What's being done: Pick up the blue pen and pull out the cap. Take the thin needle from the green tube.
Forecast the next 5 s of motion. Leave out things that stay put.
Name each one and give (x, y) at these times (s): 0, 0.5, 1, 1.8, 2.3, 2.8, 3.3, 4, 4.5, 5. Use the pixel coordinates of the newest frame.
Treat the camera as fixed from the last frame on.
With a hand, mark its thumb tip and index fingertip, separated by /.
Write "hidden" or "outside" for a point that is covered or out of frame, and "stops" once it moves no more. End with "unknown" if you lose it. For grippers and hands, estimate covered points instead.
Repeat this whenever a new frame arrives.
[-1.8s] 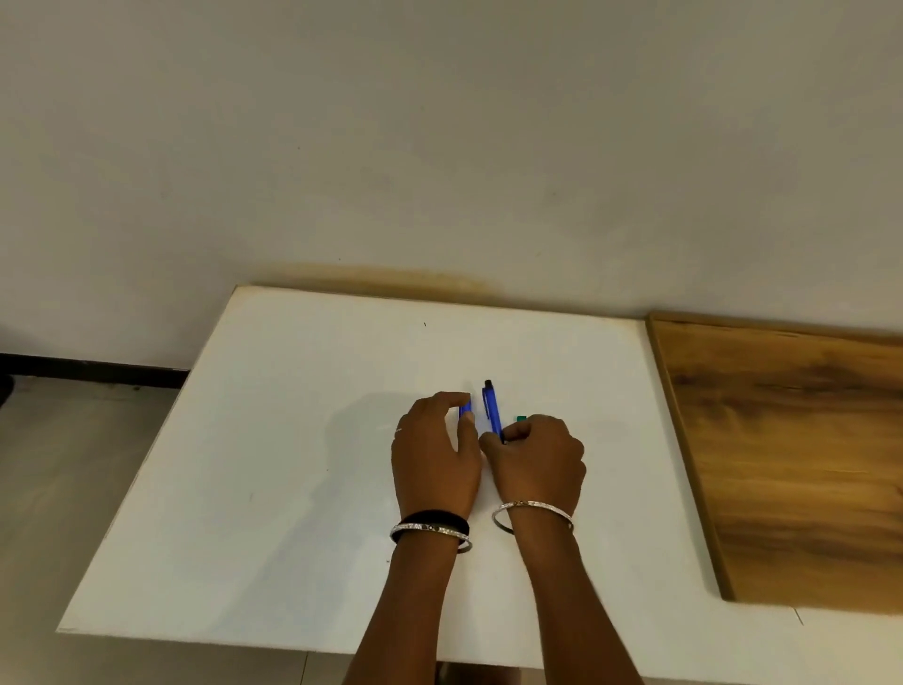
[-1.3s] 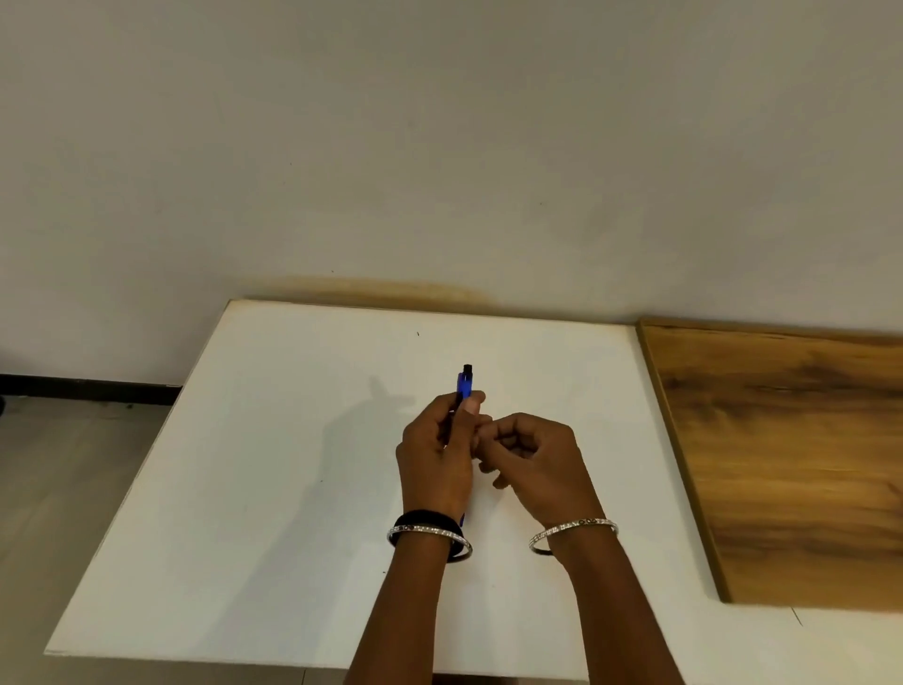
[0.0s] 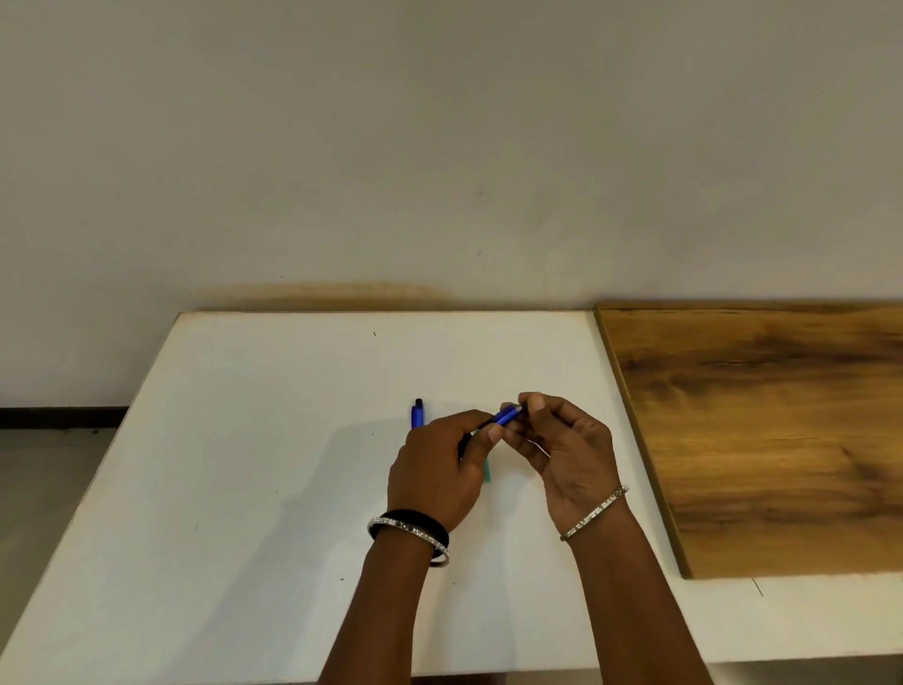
blue mechanical pencil: (487, 427) (475, 428) (474, 429) (466, 421) (451, 409) (432, 405) (419, 405) (446, 410) (440, 412) (437, 413)
green lead tube: (487, 469) (487, 469) (487, 469) (487, 469) (487, 469) (487, 469) (463, 440) (477, 413) stops
small black pencil cap: (522, 408) (526, 427) (529, 443) stops
tiny pencil eraser plug: hidden (507, 407) (504, 409) (547, 415) (539, 441) stops
left hand: (493, 420)/(499, 414) (485, 420)/(485, 413) (485, 420)/(482, 411) (476, 415)/(480, 411) (461, 401)/(464, 402) (444, 395)/(440, 398) (432, 393)/(425, 399) (475, 410)/(472, 414) (470, 413)/(465, 416) (464, 406)/(458, 411)
right hand: (528, 400)/(519, 398) (529, 433)/(534, 429) (521, 400)/(524, 398) (558, 410)/(553, 410) (557, 421)/(553, 424) (469, 440)/(488, 443) (460, 445)/(476, 448) (480, 397)/(480, 395) (504, 402)/(505, 409) (484, 432)/(500, 430)

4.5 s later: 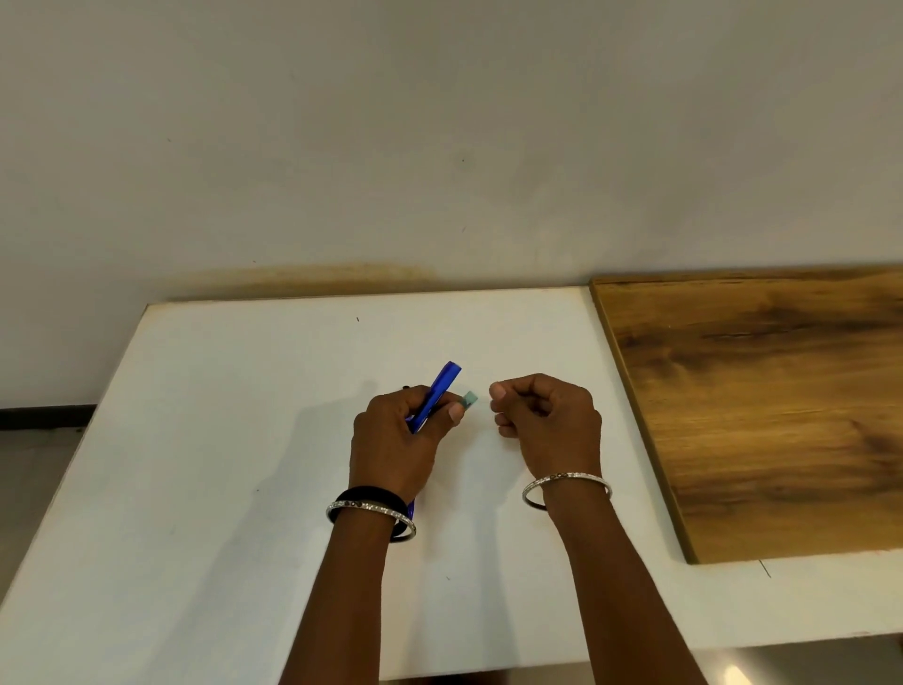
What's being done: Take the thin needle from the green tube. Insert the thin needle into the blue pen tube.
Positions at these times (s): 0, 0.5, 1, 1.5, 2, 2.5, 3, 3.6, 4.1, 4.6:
blue mechanical pencil: (430, 400) (427, 401) (421, 390) (405, 382) (411, 380) (416, 391) (425, 407) (439, 426) (437, 399) (433, 395)
green lead tube: (467, 401) (463, 395) (465, 408) (448, 397) (452, 399) (458, 400) (461, 410) (454, 446) stops
thin pencil lead: hidden hidden hidden hidden hidden hidden (487, 396) (507, 387) (502, 371) (498, 362)
left hand: (462, 399)/(457, 402) (455, 392)/(449, 398) (461, 393)/(448, 382) (443, 382)/(434, 375) (448, 380)/(439, 369) (447, 388)/(443, 391) (453, 408)/(447, 410) (458, 428)/(438, 443) (459, 394)/(453, 401) (449, 394)/(445, 378)
right hand: (499, 386)/(500, 393) (478, 418)/(495, 415) (482, 406)/(474, 400) (479, 410)/(471, 399) (482, 412)/(472, 401) (491, 391)/(486, 390) (501, 377)/(495, 384) (542, 369)/(534, 376) (543, 353)/(531, 358) (542, 343)/(533, 346)

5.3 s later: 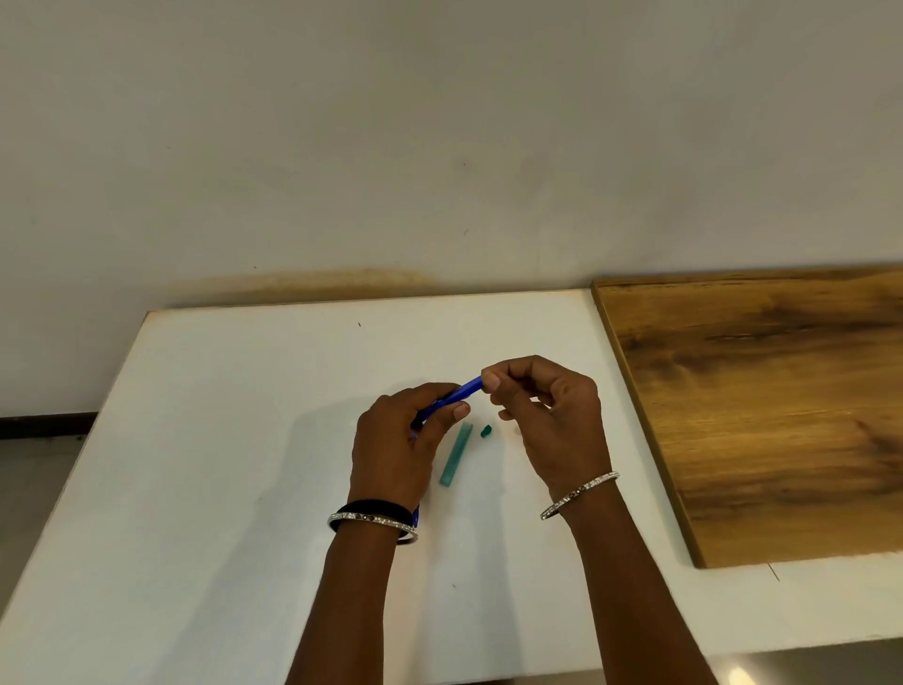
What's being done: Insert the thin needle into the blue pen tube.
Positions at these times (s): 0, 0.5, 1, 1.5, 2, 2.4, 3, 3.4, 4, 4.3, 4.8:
blue mechanical pencil: (442, 403) (444, 405) (451, 401) (454, 401) (455, 410) (453, 412) (455, 414) stops
small black pencil cap: (526, 434) (526, 434) (526, 434) (526, 434) (526, 434) (526, 434) (526, 434) (526, 434) (526, 434) (530, 434) (504, 396)
tiny pencil eraser plug: (536, 431) (536, 431) (536, 431) (539, 433) (494, 389) (494, 395) (496, 396) (500, 405) (502, 391) stops
left hand: (462, 401)/(458, 385) (464, 405)/(460, 392) (462, 399)/(468, 391) (467, 402)/(471, 389) (468, 408)/(469, 399) (466, 410)/(466, 398) (469, 413)/(467, 398) (474, 417)/(473, 405) stops
right hand: (492, 371)/(489, 372) (495, 375)/(489, 370) (561, 392)/(560, 383) (545, 428)/(542, 423) (503, 388)/(503, 386) (504, 391)/(504, 390) (506, 393)/(506, 390) (506, 399)/(505, 398) (540, 394)/(540, 386) (517, 436)/(527, 423) (511, 393)/(506, 380)

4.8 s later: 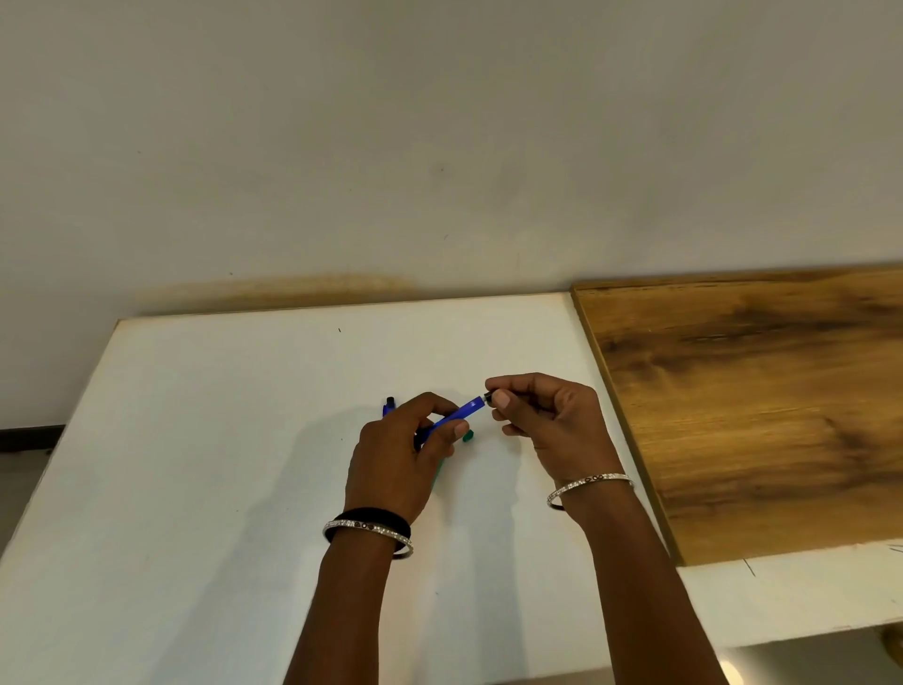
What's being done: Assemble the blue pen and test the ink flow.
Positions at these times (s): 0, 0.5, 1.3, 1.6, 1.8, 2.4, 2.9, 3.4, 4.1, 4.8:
blue mechanical pencil: (447, 419) (453, 417) (558, 430) (571, 431) (571, 431) (569, 415) (582, 423) stops
small black pencil cap: (490, 398) (488, 398) (630, 392) (644, 401) (649, 403) (637, 377) (658, 393) (659, 393) (656, 397) (651, 400)
left hand: (465, 416)/(461, 411) (466, 414)/(466, 413) (506, 465)/(528, 443) (507, 454)/(533, 434) (503, 452)/(527, 435) (506, 452)/(517, 448) (498, 459)/(506, 456) (504, 456)/(507, 449) (494, 457)/(501, 449) (497, 453)/(504, 446)
right hand: (497, 395)/(491, 382) (493, 399)/(487, 383) (627, 371)/(605, 404) (618, 382)/(621, 403) (624, 384)/(622, 400) (647, 357)/(598, 379) (638, 372)/(625, 417) (639, 372)/(623, 416) (640, 373)/(622, 419) (630, 375)/(621, 416)

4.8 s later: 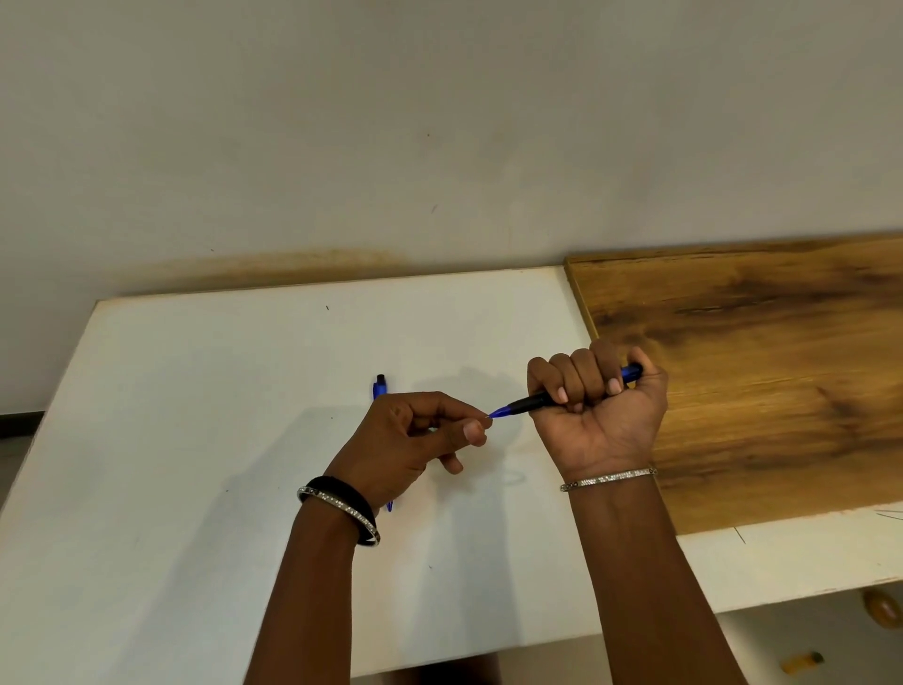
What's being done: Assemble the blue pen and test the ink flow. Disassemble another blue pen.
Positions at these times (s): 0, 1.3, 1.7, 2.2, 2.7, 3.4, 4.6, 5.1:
blue mechanical pencil: (564, 394) (582, 385) (594, 382) (516, 367) (434, 403) (362, 432) (381, 480) (381, 480)
blue mechanical pencil: (380, 390) (380, 390) (380, 390) (380, 390) (368, 412) (323, 369) (393, 389) (411, 392)
small black pencil cap: (638, 370) (654, 357) (669, 357) (570, 320) (437, 330) (373, 373) hidden (390, 377)
small black pencil cap: (381, 377) (381, 377) (381, 377) (381, 377) (370, 368) (349, 330) (430, 371) (465, 364)
left hand: (483, 427)/(490, 420) (475, 407)/(489, 403) (441, 389)/(447, 395) (382, 396)/(360, 407) (380, 403)/(364, 414) (339, 364)/(342, 355) (400, 385)/(410, 384) (420, 383)/(433, 381)
right hand: (617, 347)/(608, 388) (649, 335)/(618, 378) (678, 338)/(629, 373) (519, 336)/(517, 333) (436, 350)/(424, 393) (366, 395)/(392, 398) (431, 361)/(427, 363) (470, 350)/(460, 360)

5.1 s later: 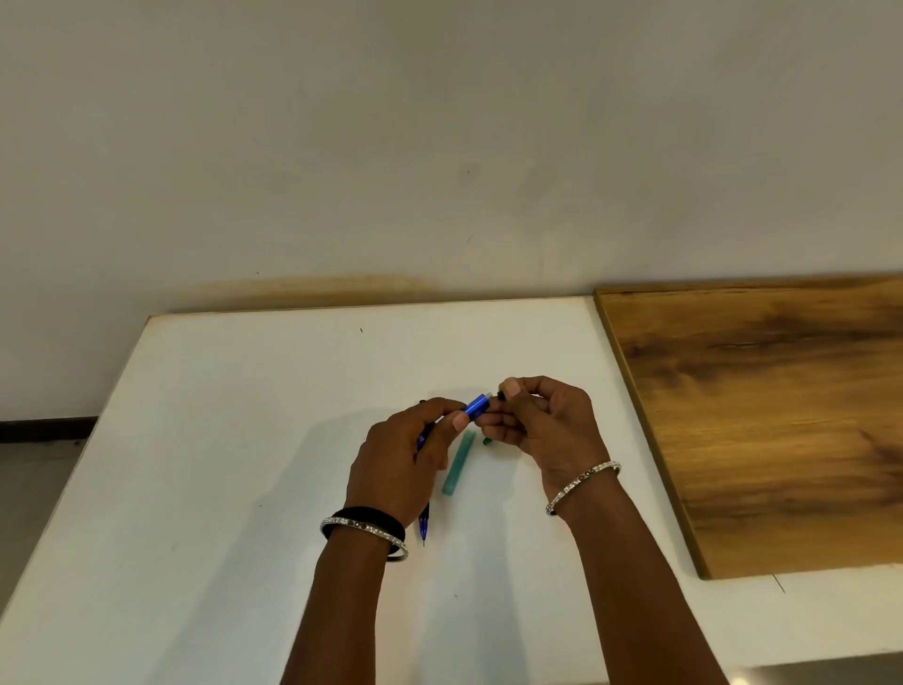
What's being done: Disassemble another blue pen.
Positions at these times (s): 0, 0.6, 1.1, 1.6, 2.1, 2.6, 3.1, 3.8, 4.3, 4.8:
blue mechanical pencil: (454, 422) (471, 427) (472, 427) (449, 418) (444, 427) (454, 431) (451, 415) (434, 388) (428, 385) (437, 407)
green lead tube: (459, 462) (459, 462) (459, 462) (459, 462) (465, 463) (473, 450) (483, 434) (473, 395) (469, 393) (475, 406)
small black pencil cap: (502, 394) hidden hidden (531, 423) (531, 423) hidden hidden hidden hidden hidden
tiny pencil eraser plug: (490, 397) (502, 403) (501, 405) (550, 408) (545, 425) hidden hidden hidden hidden hidden
left hand: (459, 412)/(470, 410) (477, 421)/(480, 413) (482, 423)/(484, 417) (458, 407)/(459, 413) (473, 432)/(452, 437) (470, 451)/(452, 455) (480, 435)/(462, 442) (471, 392)/(462, 375) (464, 388)/(460, 374) (468, 411)/(460, 408)
right hand: (507, 381)/(497, 390) (525, 409)/(540, 399) (507, 400)/(503, 399) (561, 400)/(554, 400) (564, 400)/(558, 395) (525, 394)/(517, 389) (492, 417)/(485, 408) (504, 412)/(489, 399) (502, 411)/(491, 398) (514, 403)/(509, 390)

